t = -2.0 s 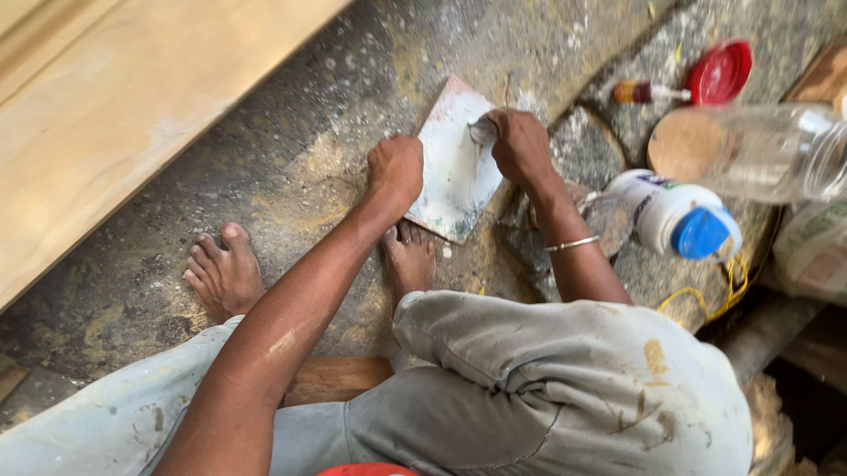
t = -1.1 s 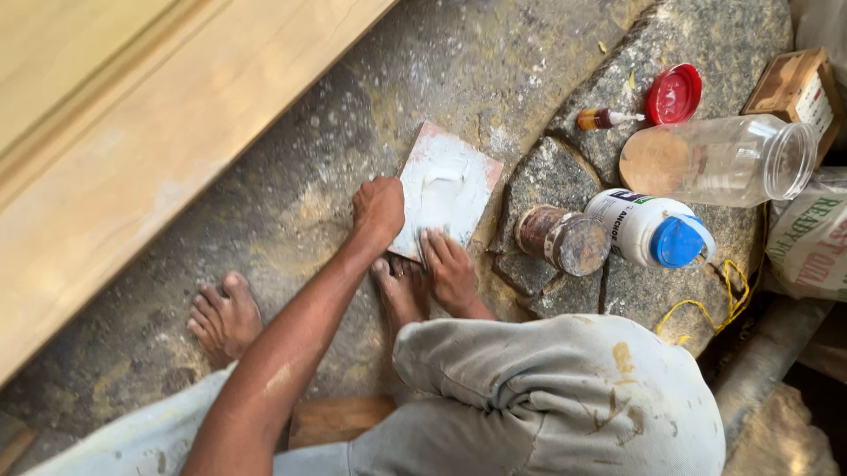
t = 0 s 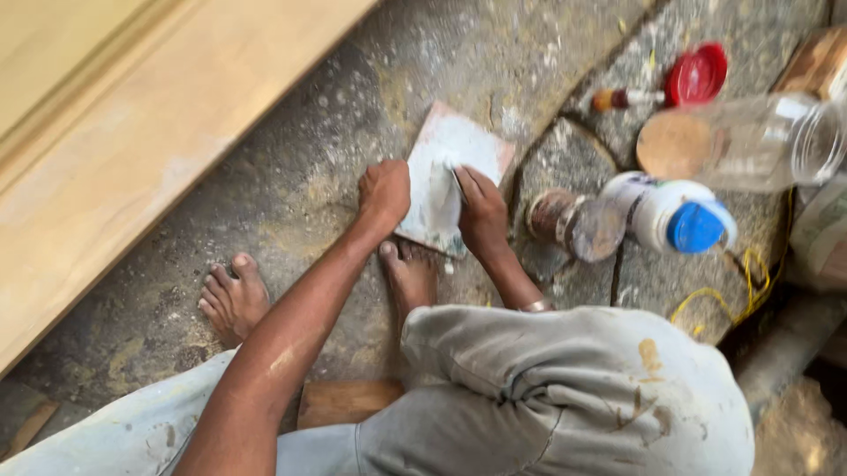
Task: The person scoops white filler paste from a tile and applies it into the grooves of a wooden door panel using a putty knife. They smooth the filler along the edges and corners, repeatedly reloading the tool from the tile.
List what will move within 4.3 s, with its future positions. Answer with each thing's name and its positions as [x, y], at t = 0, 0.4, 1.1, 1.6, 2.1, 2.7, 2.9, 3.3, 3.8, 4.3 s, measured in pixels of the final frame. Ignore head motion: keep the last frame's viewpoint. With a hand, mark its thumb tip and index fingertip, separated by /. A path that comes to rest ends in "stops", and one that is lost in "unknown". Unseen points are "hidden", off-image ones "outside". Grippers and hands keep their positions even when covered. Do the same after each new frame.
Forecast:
square tile with white filler paste: [450, 180] [449, 176] [470, 147] [486, 104] [461, 114] stops
flat metal putty knife: [457, 181] [475, 236] [482, 220] [482, 194] [482, 141] [463, 169] [476, 165] [489, 116] [503, 114] [272, 117]
left hand: [389, 187]/[393, 192] [386, 179]/[390, 187] [384, 203]/[374, 187] [390, 125]/[389, 119] [360, 93]/[352, 107] [246, 264]/[232, 266] [253, 283]/[241, 266] [249, 252]/[233, 255] [206, 238]/[158, 215] outside
right hand: [465, 195]/[452, 181] [483, 230]/[477, 220] [509, 215]/[494, 216] [513, 190]/[495, 177] [486, 143]/[481, 144] [491, 157]/[468, 169] [489, 150]/[470, 155] [508, 115]/[489, 111] [525, 126]/[498, 112] [273, 129]/[275, 130]

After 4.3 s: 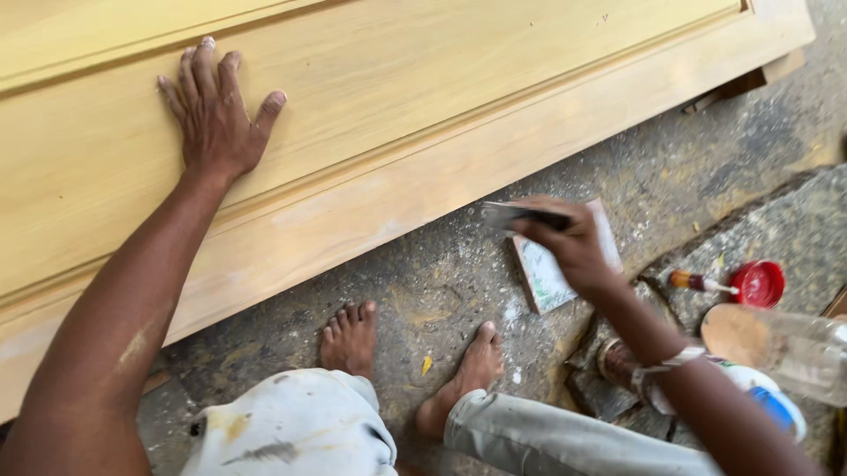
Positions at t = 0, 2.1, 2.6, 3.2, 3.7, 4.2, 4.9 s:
flat metal putty knife: [516, 216] [488, 224] [489, 222] [514, 227] [487, 228] [456, 249] [430, 268]
right hand: [516, 223]/[510, 223] [492, 227]/[494, 228] [492, 226]/[496, 228] [511, 230]/[515, 227] [477, 230]/[482, 219] [480, 256]/[459, 245] [452, 271]/[429, 252]

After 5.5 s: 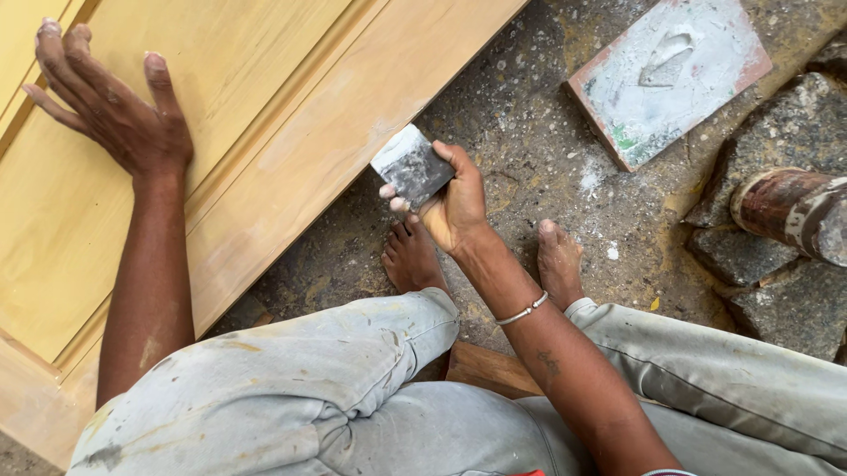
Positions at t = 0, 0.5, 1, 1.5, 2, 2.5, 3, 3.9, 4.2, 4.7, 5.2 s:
flat metal putty knife: [413, 165] [420, 169] [406, 162] [424, 134] [360, 193] [419, 134] [363, 185] [389, 181] [434, 120] outside outside
left hand: [152, 60]/[82, 28] [154, 61]/[84, 27] [156, 64]/[79, 30] [147, 53]/[77, 22] [144, 41]/[73, 8] [154, 51]/[89, 23] [156, 53]/[91, 29] [162, 62]/[97, 46] [167, 62]/[103, 47] [176, 72]/[126, 60] [202, 111]/[151, 97]
right hand: [441, 142]/[401, 150] [418, 191]/[415, 152] [392, 191]/[394, 153] [434, 150]/[422, 128] [374, 201]/[356, 187] [429, 147]/[415, 128] [376, 196]/[357, 178] [403, 175]/[379, 177] [468, 111]/[425, 111] outside outside

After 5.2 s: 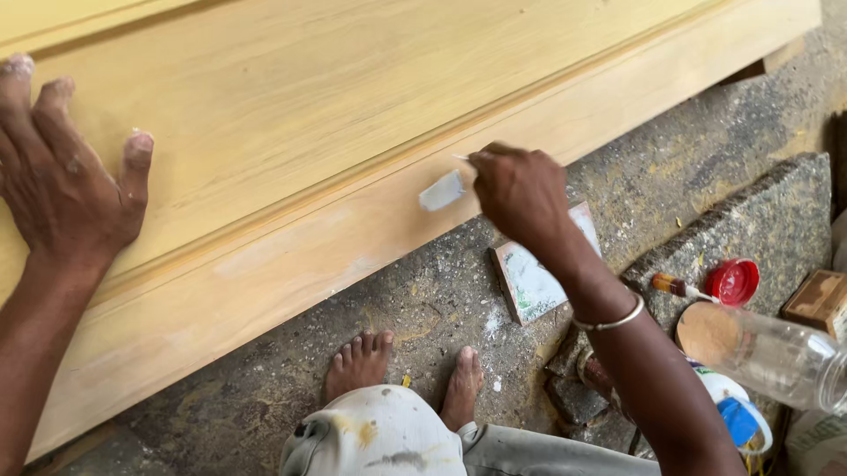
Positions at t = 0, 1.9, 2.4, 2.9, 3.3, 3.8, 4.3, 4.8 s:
flat metal putty knife: [472, 163] [506, 189] [536, 179] [632, 297] [539, 250] [510, 291] [501, 325] [568, 328]
left hand: [138, 149]/[61, 95] [489, 18]/outside [481, 27]/[439, 2] [487, 71]/[489, 13] [484, 110]/[501, 48] [480, 115]/[492, 49] [487, 108]/[504, 44] [590, 175]/[630, 135]
right hand: [491, 165]/[474, 171] [509, 178]/[501, 172] [547, 172]/[532, 176] [628, 304]/[632, 279] [549, 257]/[537, 245] [535, 291]/[516, 282] [494, 334]/[497, 313] [563, 323]/[559, 313]

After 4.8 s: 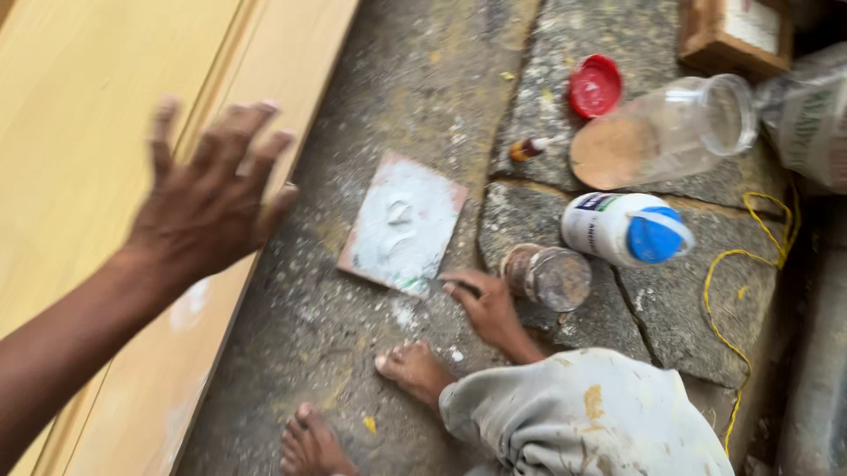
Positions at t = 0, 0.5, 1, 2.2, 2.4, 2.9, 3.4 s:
square tile with white filler paste: [402, 223] [402, 223] [402, 223] [402, 223] [402, 223] [437, 204] [424, 212]
flat metal putty knife: [459, 284] [474, 275] [475, 271] [463, 280] [463, 281] [485, 237] [445, 229]
red plastic jar lid: [594, 87] [594, 87] [571, 63] [419, 181] [419, 181] [423, 192] [423, 192]
left hand: [292, 196]/[279, 130] [549, 81]/[568, 40] [551, 83]/[559, 80] [400, 168]/[392, 160] [399, 165]/[395, 160] [397, 174]/[385, 172] [379, 251]/[366, 248]
right hand: [450, 286]/[442, 277] [470, 280]/[459, 278] [463, 275]/[453, 276] [465, 273]/[454, 275] [465, 272]/[454, 274] [480, 241]/[473, 230] [455, 231]/[442, 226]

